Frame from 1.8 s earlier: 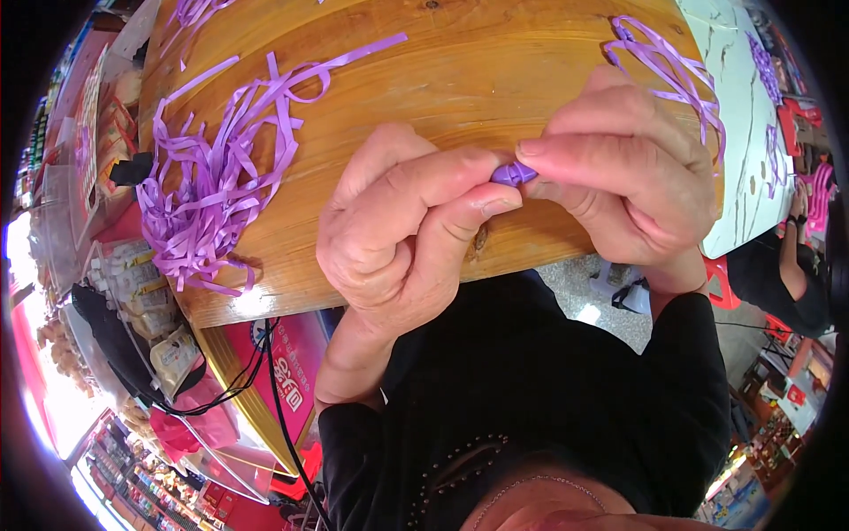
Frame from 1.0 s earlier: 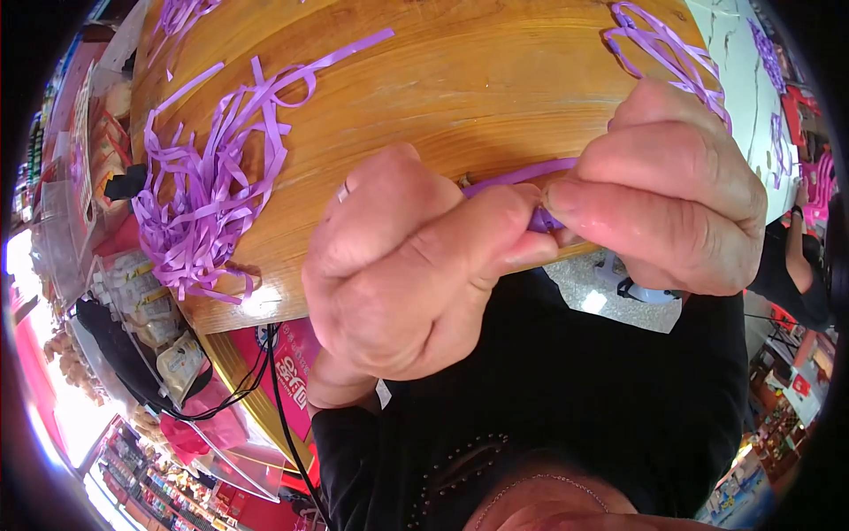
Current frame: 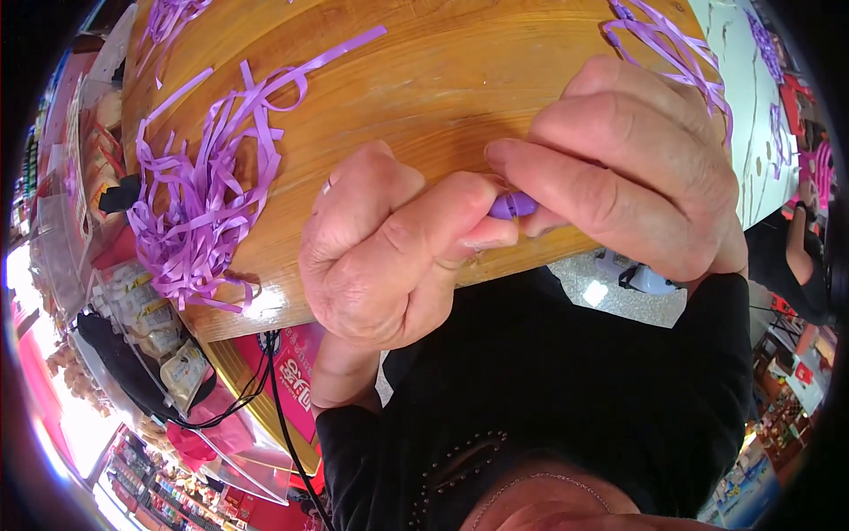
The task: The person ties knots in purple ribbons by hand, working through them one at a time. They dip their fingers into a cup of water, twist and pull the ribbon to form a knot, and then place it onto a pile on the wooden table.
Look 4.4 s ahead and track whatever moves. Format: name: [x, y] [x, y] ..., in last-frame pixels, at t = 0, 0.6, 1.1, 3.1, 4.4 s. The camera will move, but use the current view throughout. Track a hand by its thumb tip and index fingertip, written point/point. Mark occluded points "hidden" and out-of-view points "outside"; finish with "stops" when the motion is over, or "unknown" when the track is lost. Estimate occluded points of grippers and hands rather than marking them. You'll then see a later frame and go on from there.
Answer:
purple ribbon: [512, 206] [508, 212] [523, 269] [487, 155] hidden
left hand: [505, 227]/[486, 185] [498, 235]/[483, 198] [506, 290]/[482, 256] [448, 146]/[468, 156] [520, 149]/[523, 137]
right hand: [544, 195]/[530, 142] [526, 278]/[532, 185] [548, 343]/[551, 267] [528, 171]/[517, 102] [512, 6]/outside

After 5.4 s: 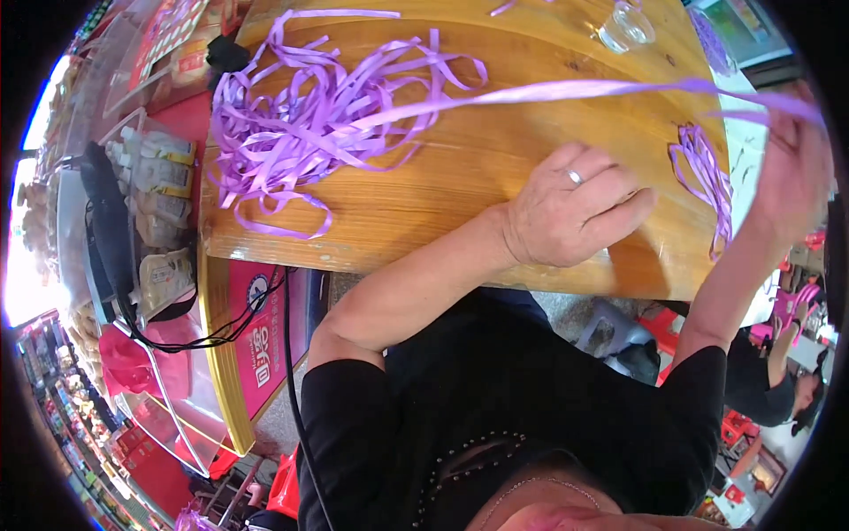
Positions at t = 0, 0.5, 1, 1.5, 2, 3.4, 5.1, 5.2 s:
purple ribbon: [531, 93] [623, 188] [522, 77] [455, 117] [431, 122] [436, 104] [449, 108] [444, 109]
left hand: [624, 218]/[640, 198] [671, 180]/[666, 168] [495, 57]/[497, 61] [623, 135]/[620, 123] [607, 143]/[604, 137] [604, 143]/[597, 133] [603, 136]/[594, 131] [603, 134]/[594, 129]

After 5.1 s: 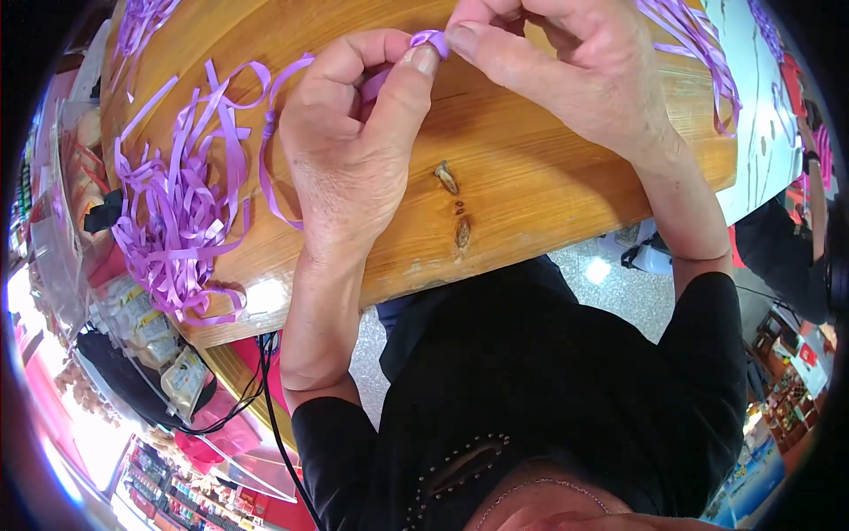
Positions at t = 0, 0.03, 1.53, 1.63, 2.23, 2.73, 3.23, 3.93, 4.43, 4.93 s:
purple ribbon: [269, 127] [268, 130] [280, 127] [281, 125] [274, 127] [288, 113] [282, 117] [269, 125] [258, 139] [321, 338]
left hand: [426, 50]/[418, 48] [423, 49]/[415, 46] [426, 83]/[418, 47] [430, 84]/[422, 48] [425, 86]/[416, 54] [453, 90]/[445, 60] [431, 91]/[420, 61] [443, 92]/[435, 87] [412, 84]/[404, 73] unknown
right hand: [488, 47]/[481, 28] [480, 47]/[473, 31] [482, 88]/[483, 73] [492, 94]/[492, 76] [491, 72]/[482, 40] [497, 79]/[504, 71] [515, 85]/[514, 60] [531, 82]/[511, 37] [492, 43]/outside [464, 305]/[417, 267]

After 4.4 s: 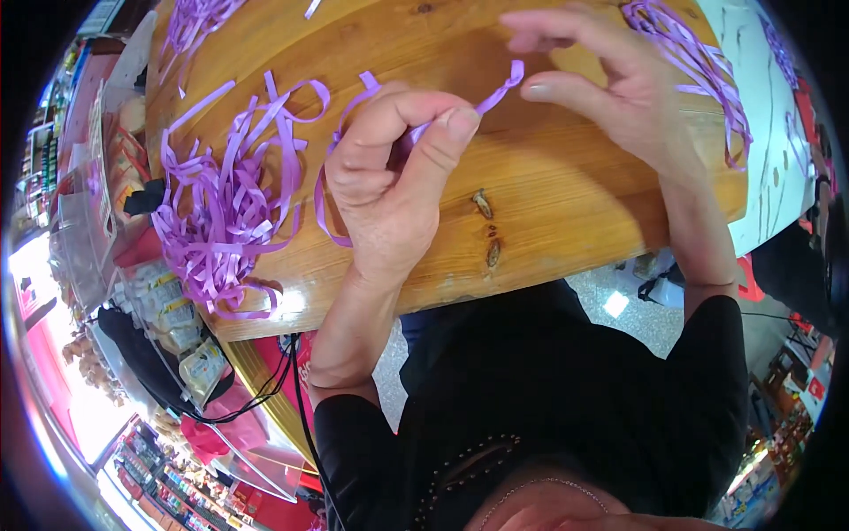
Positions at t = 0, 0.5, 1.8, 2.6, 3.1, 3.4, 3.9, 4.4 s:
purple ribbon: [332, 149] [407, 304] [549, 99] [345, 164] [347, 156] stops
right hand: [534, 88]/[519, 30] [497, 309]/[462, 273] [607, 76]/[590, 44] [574, 75]/[562, 40] [566, 71]/[554, 43] [562, 75]/[553, 40] [561, 88]/[542, 40] [585, 151]/[572, 138]

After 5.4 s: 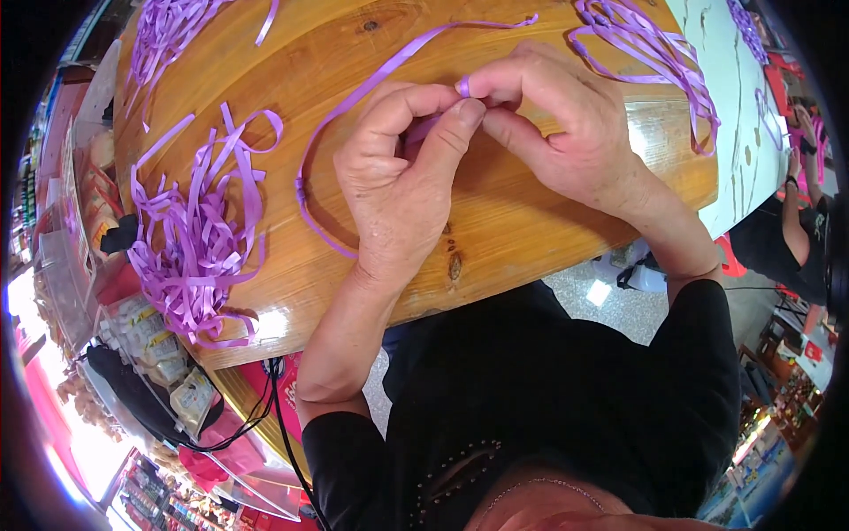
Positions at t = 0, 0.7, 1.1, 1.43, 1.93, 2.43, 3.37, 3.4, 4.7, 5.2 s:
purple ribbon: [301, 190] [305, 185] [305, 182] [306, 183] [305, 183] [305, 180] [304, 177] [305, 177] [311, 171] [318, 166]
left hand: [472, 112]/[460, 101] [470, 114]/[463, 98] [471, 115]/[466, 110] [462, 109]/[460, 100] [447, 102]/[441, 92] [438, 97]/[439, 80] [451, 105]/[444, 91] [454, 105]/[446, 91] [455, 114]/[448, 89] [463, 116]/[456, 89]
right hand: [490, 110]/[476, 86] [496, 120]/[476, 81] [503, 101]/[484, 82] [517, 107]/[490, 70] [497, 107]/[500, 74] [478, 83]/[472, 83] [485, 84]/[476, 85] [489, 86]/[479, 89] [504, 97]/[499, 81] [520, 148]/[526, 138]

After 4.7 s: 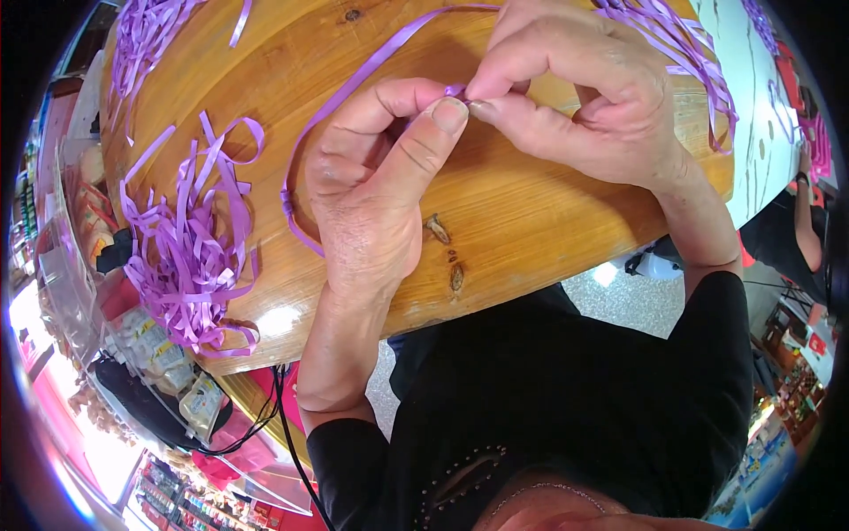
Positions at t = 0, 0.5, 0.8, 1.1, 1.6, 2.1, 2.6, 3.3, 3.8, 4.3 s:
purple ribbon: [287, 202] [293, 196] [288, 200] [283, 201] [286, 200] [286, 200] [289, 198] [272, 220] [335, 126] [345, 218]
left hand: [451, 120]/[442, 91] [461, 122]/[451, 89] [438, 116]/[429, 88] [437, 113]/[428, 85] [441, 108]/[437, 84] [436, 106]/[431, 88] [443, 117]/[436, 100] [445, 111]/[434, 89] [295, 196]/[280, 172] [333, 272]/[316, 235]
right hand: [509, 101]/[503, 82] [529, 165]/[536, 155] [488, 69]/[476, 55] [498, 141]/[462, 62] [496, 126]/[475, 76] [489, 99]/[478, 65] [518, 126]/[490, 66] [552, 49]/[547, 22] unknown

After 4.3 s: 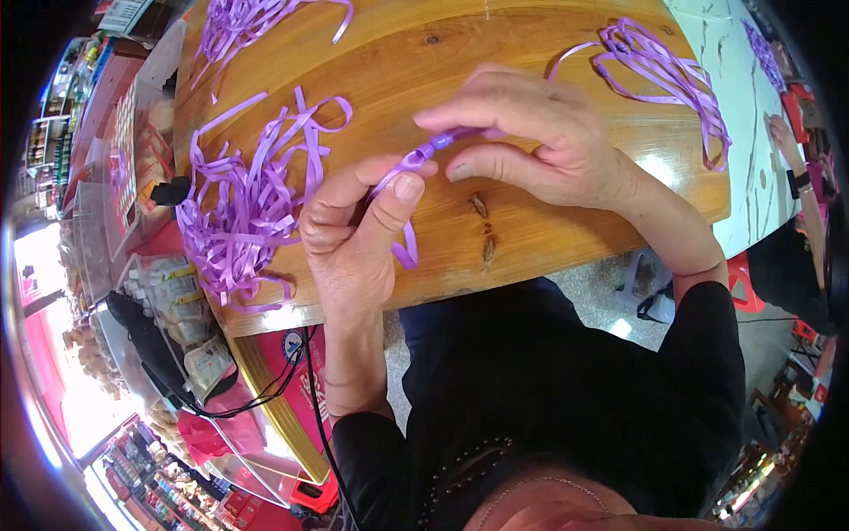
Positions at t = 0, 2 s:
left hand: [409, 187]/[404, 158] [162, 249]/[183, 232]
right hand: [461, 172]/[431, 118] [747, 65]/[730, 47]

